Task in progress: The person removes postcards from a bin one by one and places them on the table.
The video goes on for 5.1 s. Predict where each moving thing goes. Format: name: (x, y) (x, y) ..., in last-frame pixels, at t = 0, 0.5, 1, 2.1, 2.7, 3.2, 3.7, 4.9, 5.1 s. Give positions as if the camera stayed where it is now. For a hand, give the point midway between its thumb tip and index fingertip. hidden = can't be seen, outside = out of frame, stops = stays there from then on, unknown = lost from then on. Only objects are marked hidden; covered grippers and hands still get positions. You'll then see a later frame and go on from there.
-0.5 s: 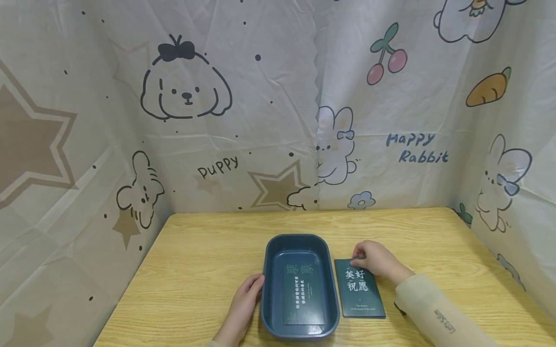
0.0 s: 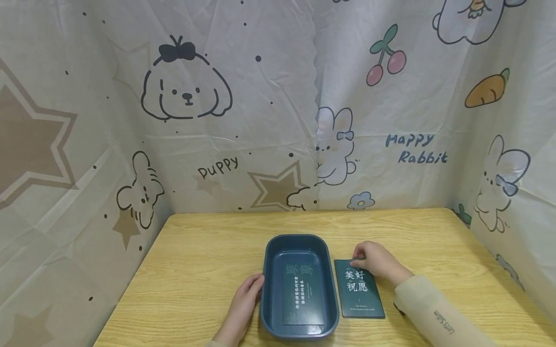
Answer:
right hand: (344, 259) (344, 259) (345, 259) (326, 246) (299, 260) (292, 269) stops

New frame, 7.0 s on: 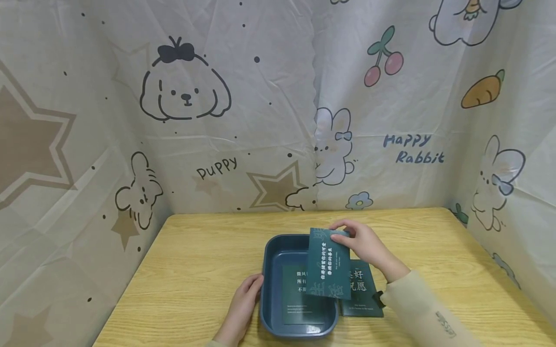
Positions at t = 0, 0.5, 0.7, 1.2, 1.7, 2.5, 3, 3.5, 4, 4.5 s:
green postcard with two columns of white text: (329, 264) (350, 266) (356, 268) (360, 275) (357, 279) (357, 283) stops
right hand: (321, 231) (339, 233) (344, 236) (346, 242) (342, 247) (342, 253) (342, 255) stops

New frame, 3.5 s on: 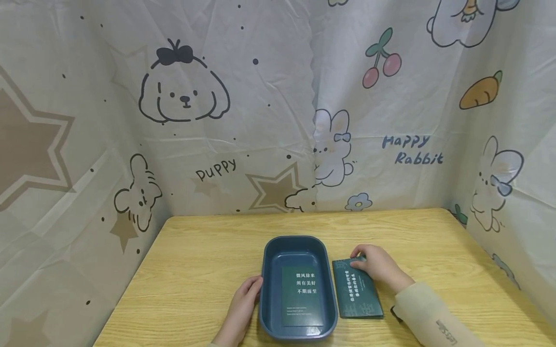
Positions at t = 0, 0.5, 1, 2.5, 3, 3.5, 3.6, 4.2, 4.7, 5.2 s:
right hand: (342, 258) (342, 259) (343, 259) (344, 260) (343, 260) (337, 253) (333, 251) (303, 253) (289, 266) (290, 272)

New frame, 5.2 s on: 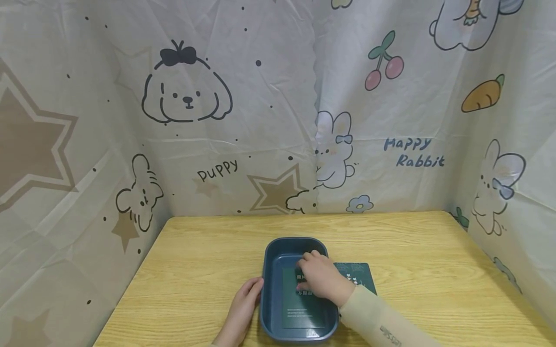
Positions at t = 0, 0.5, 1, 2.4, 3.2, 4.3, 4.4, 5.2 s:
green postcard with three rows of white text: (303, 298) (303, 298) (303, 297) (302, 295) (299, 293) (336, 274) (341, 274) (362, 283)
right hand: (291, 274) (293, 276) (292, 276) (290, 268) (291, 258) (323, 237) (327, 238) (347, 247)

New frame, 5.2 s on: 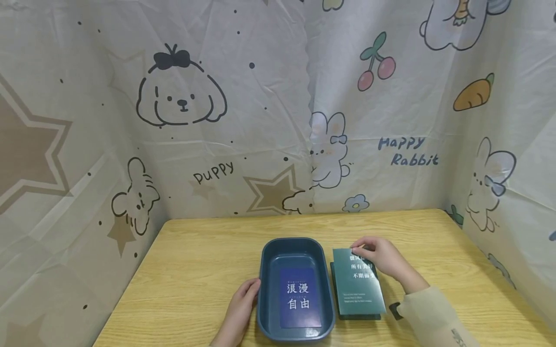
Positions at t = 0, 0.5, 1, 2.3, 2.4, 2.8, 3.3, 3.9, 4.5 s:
right hand: (343, 247) (341, 254) (339, 255) (340, 260) (340, 260) (340, 260) (340, 259) (340, 260) (337, 257)

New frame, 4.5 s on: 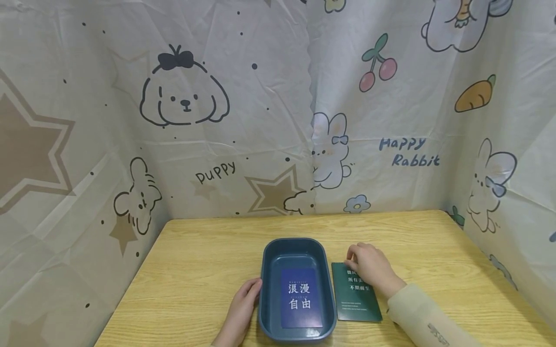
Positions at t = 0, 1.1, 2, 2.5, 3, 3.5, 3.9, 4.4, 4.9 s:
purple postcard with white characters: (302, 298) (302, 298) (302, 298) (302, 298) (302, 297) (302, 296) (300, 295) (299, 292) (297, 282)
right hand: (338, 257) (295, 267) (290, 280) (294, 279) (295, 279) (294, 276) (292, 269) (292, 260) (298, 249)

